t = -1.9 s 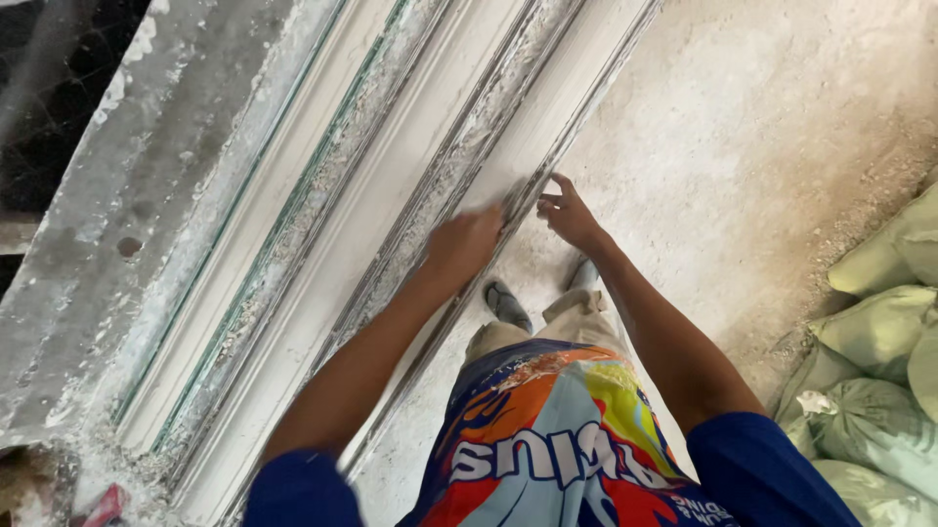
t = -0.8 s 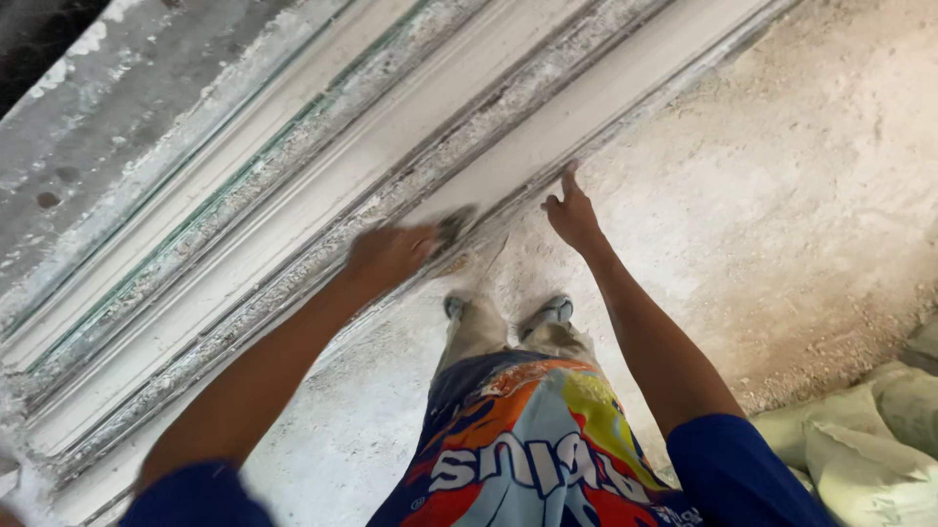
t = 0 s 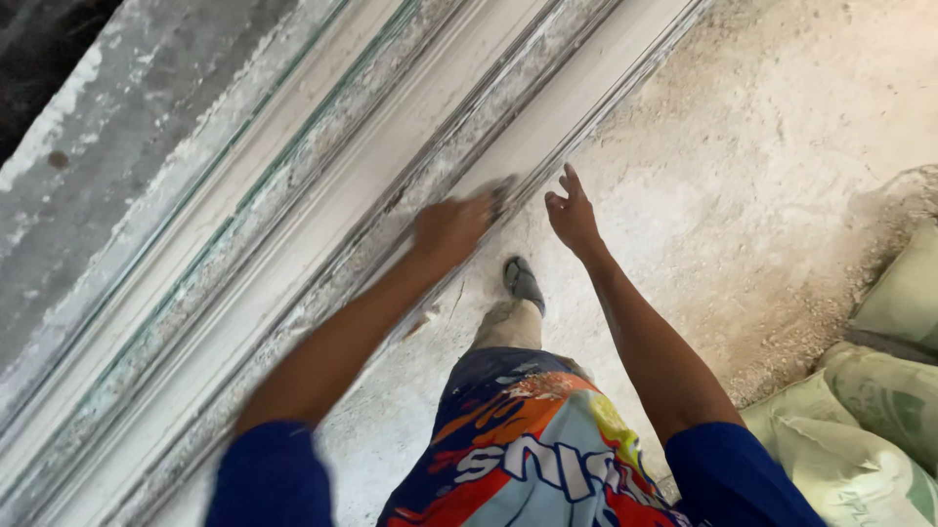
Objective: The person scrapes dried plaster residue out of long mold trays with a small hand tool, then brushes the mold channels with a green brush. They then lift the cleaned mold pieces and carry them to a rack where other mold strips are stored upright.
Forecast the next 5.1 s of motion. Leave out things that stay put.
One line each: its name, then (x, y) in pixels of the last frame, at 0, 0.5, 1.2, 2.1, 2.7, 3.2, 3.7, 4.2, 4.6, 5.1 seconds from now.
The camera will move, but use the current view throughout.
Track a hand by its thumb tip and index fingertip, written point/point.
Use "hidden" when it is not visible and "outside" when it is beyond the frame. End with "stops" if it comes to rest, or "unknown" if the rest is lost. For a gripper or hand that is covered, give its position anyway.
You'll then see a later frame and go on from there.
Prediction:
putty scraper with purple handle: (495, 196) (488, 233) (606, 102) (671, 52) (532, 187) (626, 91) (664, 57) (670, 33) (555, 171) (537, 189)
left hand: (494, 210)/(496, 193) (462, 261)/(474, 236) (600, 112)/(596, 109) (669, 70)/(663, 79) (509, 228)/(525, 194) (616, 122)/(619, 92) (654, 95)/(651, 81) (663, 56)/(651, 75) (531, 207)/(549, 174) (497, 226)/(528, 193)
right hand: (543, 182)/(566, 145) (584, 147)/(611, 105) (609, 156)/(609, 124) (643, 63)/(690, 1) (668, 24)/outside (701, 18)/outside (716, 19)/outside (716, 7)/outside (683, 34)/outside (688, 50)/outside

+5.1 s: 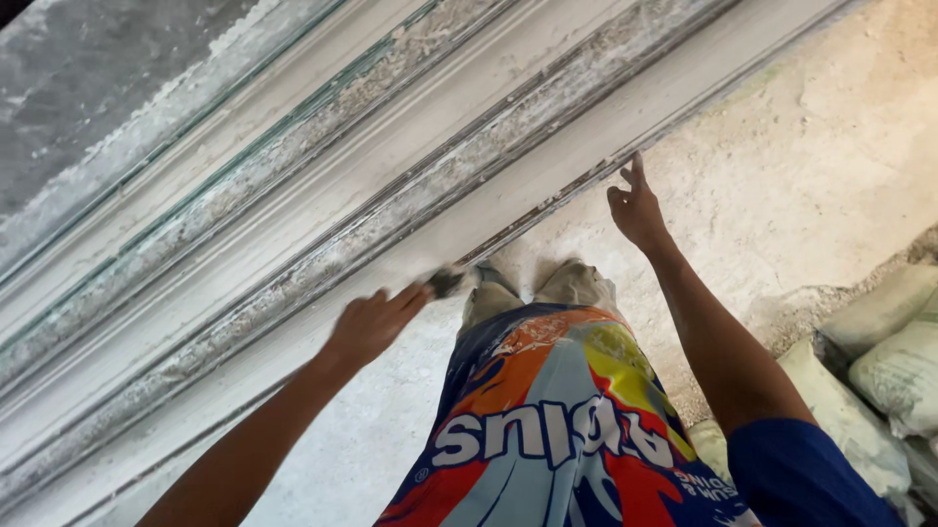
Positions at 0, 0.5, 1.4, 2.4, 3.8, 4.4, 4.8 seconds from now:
putty scraper with purple handle: (435, 285) (491, 251) (602, 179) (563, 196) (564, 192) (828, 14) (813, 21)
left hand: (389, 314)/(424, 291) (451, 283)/(483, 255) (575, 214)/(582, 189) (542, 218)/(558, 192) (528, 223)/(548, 191) (819, 26)/(813, 20) (798, 41)/(785, 50)
right hand: (608, 184)/(640, 139) (612, 185)/(630, 135) (732, 110)/(763, 69) (744, 55)/(750, 46) (758, 45)/(749, 53) (763, 54)/(759, 41) (802, 60)/(786, 47)

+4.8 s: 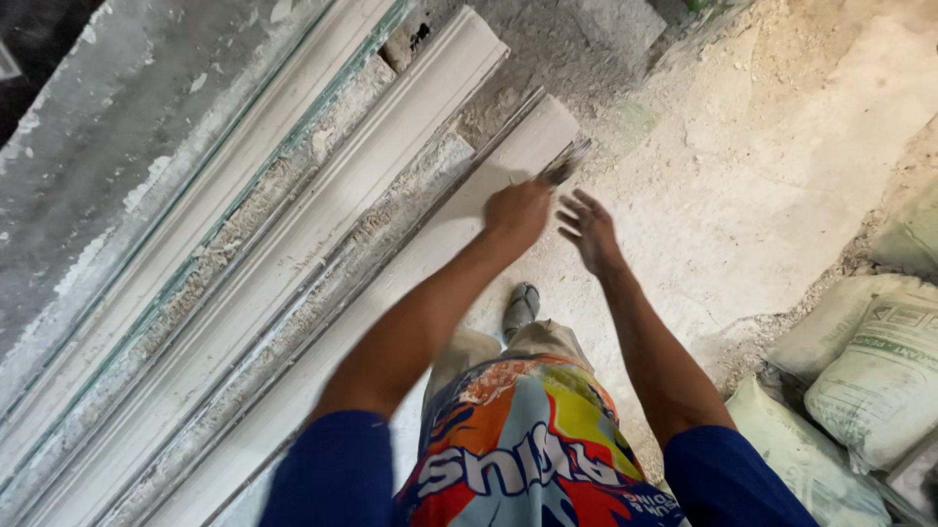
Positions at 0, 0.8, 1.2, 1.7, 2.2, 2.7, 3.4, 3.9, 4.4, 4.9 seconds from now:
putty scraper with purple handle: (557, 171) (565, 232) (508, 280) (502, 270) (488, 288) (475, 291) (489, 279) (477, 249) (442, 263) (325, 410)
left hand: (547, 192)/(545, 196) (543, 257)/(543, 252) (512, 286)/(518, 308) (522, 272)/(529, 283) (509, 289)/(511, 296) (486, 290)/(490, 304) (494, 280)/(502, 289) (496, 284)/(498, 284) (466, 299)/(463, 295) (367, 420)/(373, 407)
right hand: (574, 193)/(567, 176) (581, 217)/(575, 198) (602, 230)/(590, 218) (567, 240)/(561, 233) (581, 258)/(576, 249) (584, 255)/(576, 246) (592, 254)/(585, 246) (571, 240)/(563, 241) (540, 223)/(530, 214) (397, 307)/(395, 307)

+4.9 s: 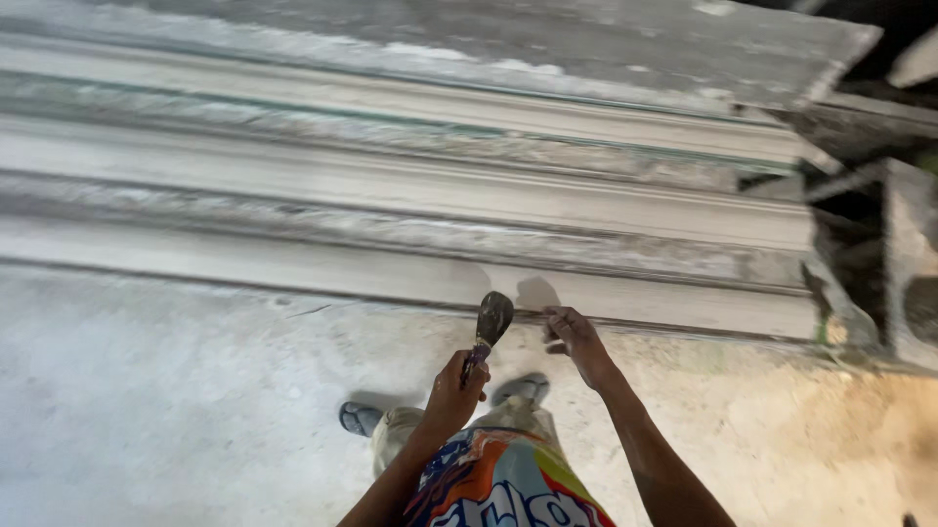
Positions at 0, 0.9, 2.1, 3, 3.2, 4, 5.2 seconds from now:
putty scraper with purple handle: (488, 331) outside outside outside stops
left hand: (482, 367)/(483, 362) outside outside outside outside outside outside
right hand: (556, 318)/(546, 315) (77, 242)/(85, 251) outside outside outside outside outside

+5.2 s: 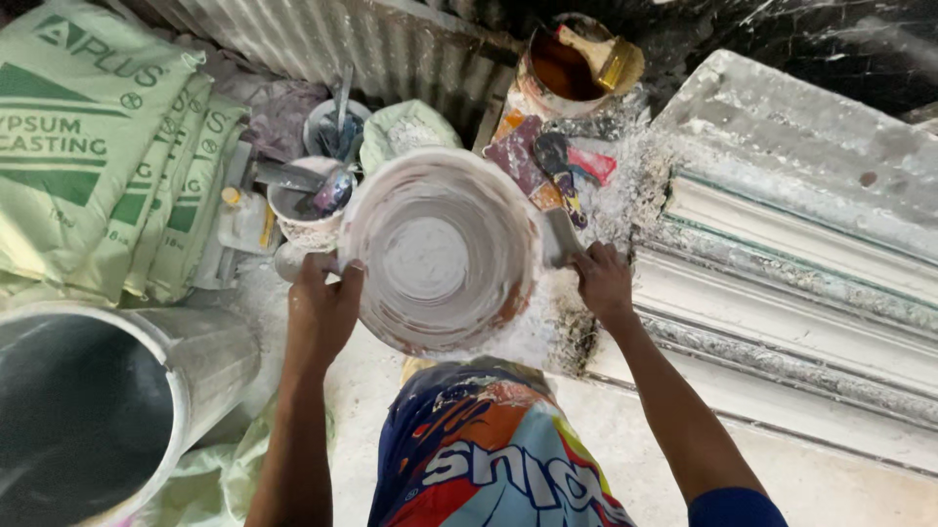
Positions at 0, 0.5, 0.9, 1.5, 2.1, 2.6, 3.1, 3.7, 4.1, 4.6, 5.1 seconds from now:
plaster-coated mixing bucket: (440, 252) (419, 190) (401, 151) (416, 121) (439, 123) stops
gray rectangular plastic scoop: (560, 236) (475, 177) (402, 177) (422, 142) (435, 161) (435, 161) hidden hidden hidden hidden hidden
green hand brush: hidden hidden hidden hidden hidden hidden outside outside (761, 251) (578, 210) (611, 204)
left hand: (358, 268)/(338, 273) (366, 221)/(348, 228) (340, 178)/(330, 188) (399, 134)/(392, 150) (525, 235)/(525, 201) (612, 254)/(605, 243) (716, 233)/(714, 201) (678, 262)/(676, 238) (706, 289)/(703, 276) (595, 231)/(578, 218) (637, 223)/(628, 186)
right hand: (575, 264)/(574, 259) (490, 213)/(497, 214) (445, 179)/(435, 178) (569, 299)/(566, 293) (526, 246)/(512, 233) (681, 291)/(660, 300) outside outside (842, 218)/(813, 208) (755, 323)/(744, 310) (790, 319)/(791, 304)

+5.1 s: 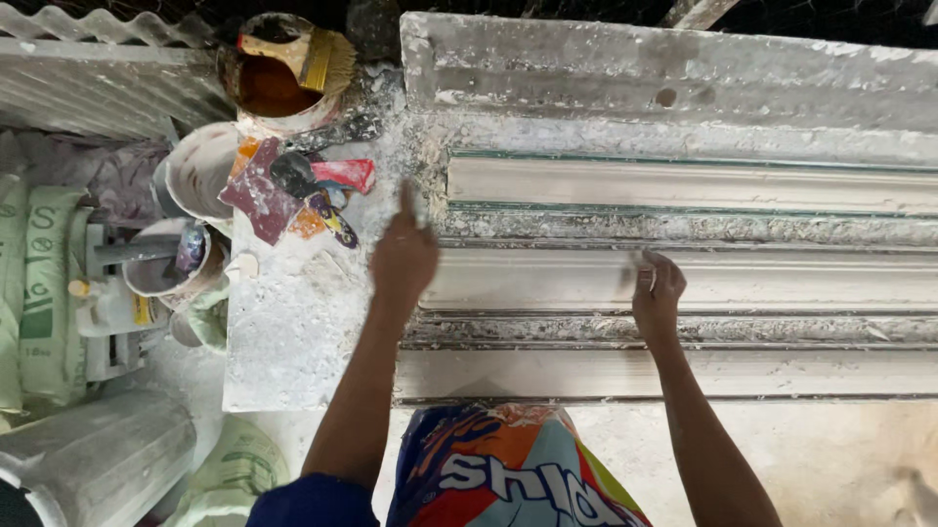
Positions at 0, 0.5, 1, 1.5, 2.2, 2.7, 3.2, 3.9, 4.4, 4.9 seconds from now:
green hand brush: (406, 205) (449, 200) (416, 143) (530, 154) (684, 143) (636, 152) (442, 170) (459, 195) (594, 243) (482, 304)
left hand: (427, 221)/(406, 184) (458, 214)/(441, 169) (445, 148)/(438, 122) (556, 144)/(552, 151) (703, 147)/(694, 157) (661, 146)/(655, 106) (448, 172)/(408, 149) (470, 202)/(464, 165) (588, 237)/(572, 239) (470, 299)/(454, 274)
right hand: (642, 269)/(644, 250) (633, 244)/(642, 227) (634, 260)/(645, 244) (632, 259)/(638, 239) (709, 253)/(716, 231) (756, 252)/(768, 228) (761, 249)/(767, 229) (771, 270)/(780, 246) (662, 258)/(659, 230) (658, 248)/(655, 231)

